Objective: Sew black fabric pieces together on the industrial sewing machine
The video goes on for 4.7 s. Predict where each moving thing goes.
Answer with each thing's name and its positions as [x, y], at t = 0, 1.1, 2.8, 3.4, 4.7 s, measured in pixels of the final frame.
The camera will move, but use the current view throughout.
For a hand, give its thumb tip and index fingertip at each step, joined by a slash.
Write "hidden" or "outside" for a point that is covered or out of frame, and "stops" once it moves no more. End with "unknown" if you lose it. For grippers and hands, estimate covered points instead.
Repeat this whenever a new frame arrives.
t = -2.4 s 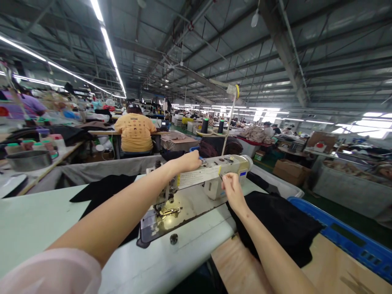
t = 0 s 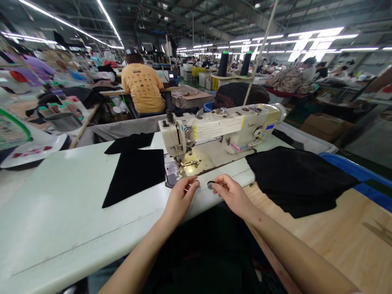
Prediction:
metal bobbin case: hidden [201, 189] [205, 193] [209, 184] [204, 193]
left hand: [200, 185]/[201, 182] [202, 191]/[201, 186] [204, 192]/[207, 185] [208, 189]/[207, 179] [204, 197]/[206, 186]
right hand: [212, 185]/[213, 186] [214, 187]/[214, 192] [211, 197]/[206, 188] [217, 190]/[210, 184] [211, 193]/[209, 190]

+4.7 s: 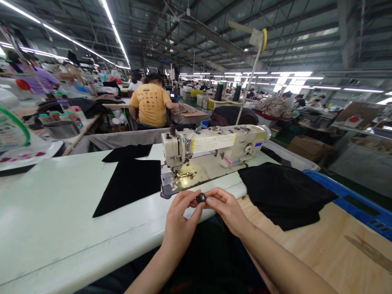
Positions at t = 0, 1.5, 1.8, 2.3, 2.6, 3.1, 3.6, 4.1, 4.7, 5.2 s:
metal bobbin case: [201, 198] [199, 200] [198, 200] [196, 202] [198, 207] [188, 199] [198, 199] [201, 202] [201, 205] [197, 202]
silver bobbin with black thread: hidden [207, 201] [206, 201] [207, 203] [208, 198] [220, 180] [201, 202] [200, 205] [200, 207] [196, 204]
left hand: [201, 203]/[203, 193] [197, 202]/[199, 194] [195, 201]/[198, 194] [195, 201]/[198, 198] [197, 204]/[200, 202] [187, 199]/[188, 195] [199, 203]/[197, 196] [204, 206]/[200, 198] [203, 207]/[201, 200] [199, 203]/[197, 198]
right hand: [207, 200]/[205, 197] [210, 198]/[202, 194] [211, 201]/[201, 194] [210, 207]/[203, 201] [211, 200]/[206, 200] [221, 182]/[219, 183] [204, 204]/[201, 202] [203, 204]/[207, 207] stops

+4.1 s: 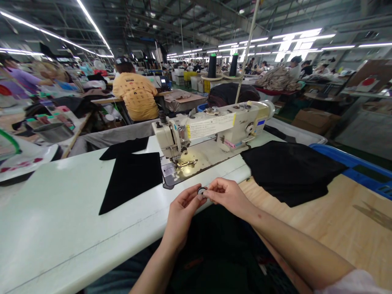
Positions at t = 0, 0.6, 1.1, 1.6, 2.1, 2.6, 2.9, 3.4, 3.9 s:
metal bobbin case: [202, 190] [202, 193] [198, 191] [207, 199] [200, 201] [193, 215] [190, 209] [192, 207] [191, 211]
silver bobbin with black thread: [202, 194] [202, 195] [196, 192] [205, 201] hidden hidden hidden hidden hidden
gray thread snips: hidden hidden hidden hidden [211, 203] [208, 210] [203, 207] [209, 209] [207, 213]
left hand: [204, 194]/[201, 186] [204, 195]/[202, 187] [199, 192]/[198, 186] [208, 199]/[202, 195] [199, 201]/[194, 193] [191, 216]/[196, 208] [191, 215]/[191, 204] [195, 214]/[192, 202] [190, 216]/[194, 205]
right hand: [204, 193]/[209, 194] [204, 195]/[208, 194] [206, 195]/[208, 197] [208, 190]/[209, 193] [202, 205]/[195, 197] [196, 220]/[189, 201] [197, 213]/[192, 206] [197, 211]/[195, 212] [195, 217]/[191, 212]

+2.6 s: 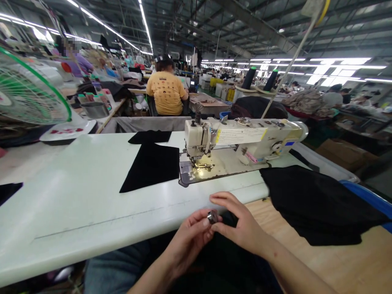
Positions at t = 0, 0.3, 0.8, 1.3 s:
metal bobbin case: [212, 217] [209, 210] [211, 209] [209, 212]
left hand: [210, 218]/[214, 211] [209, 216]/[209, 206] [213, 217]/[210, 204] [208, 217]/[211, 207]
right hand: [213, 223]/[210, 202] [216, 216]/[212, 208] [216, 215]/[215, 215] [213, 220]/[211, 213]

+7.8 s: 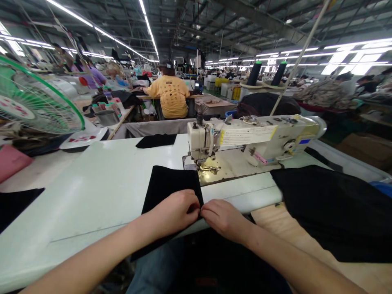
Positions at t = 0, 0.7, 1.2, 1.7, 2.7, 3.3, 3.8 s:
black fabric panel: [168, 200] [174, 206] [174, 205] [177, 200] [176, 179] [174, 164] [170, 155]
left hand: [195, 206]/[197, 210] [196, 179]/[199, 171] [197, 178]/[198, 170] [201, 227]/[207, 216] [199, 208]/[203, 196] [194, 183]/[197, 176] [193, 174]/[196, 166]
right hand: [205, 217]/[201, 219] [213, 216]/[207, 216] [213, 218]/[207, 216] [215, 220]/[208, 217] [208, 200]/[203, 198] [202, 180]/[200, 178] [206, 188]/[202, 182]

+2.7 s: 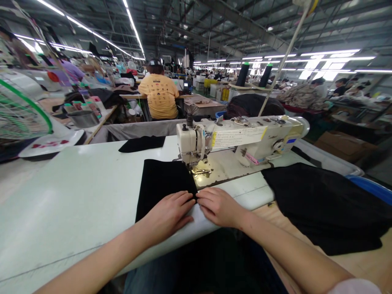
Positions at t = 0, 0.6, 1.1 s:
black fabric panel: [165, 186] [163, 169] [159, 159]
left hand: [192, 217]/[196, 203] [186, 189]/[189, 181] [184, 179]/[187, 170]
right hand: [202, 208]/[196, 205] [194, 186]/[193, 183] [199, 194]/[194, 187]

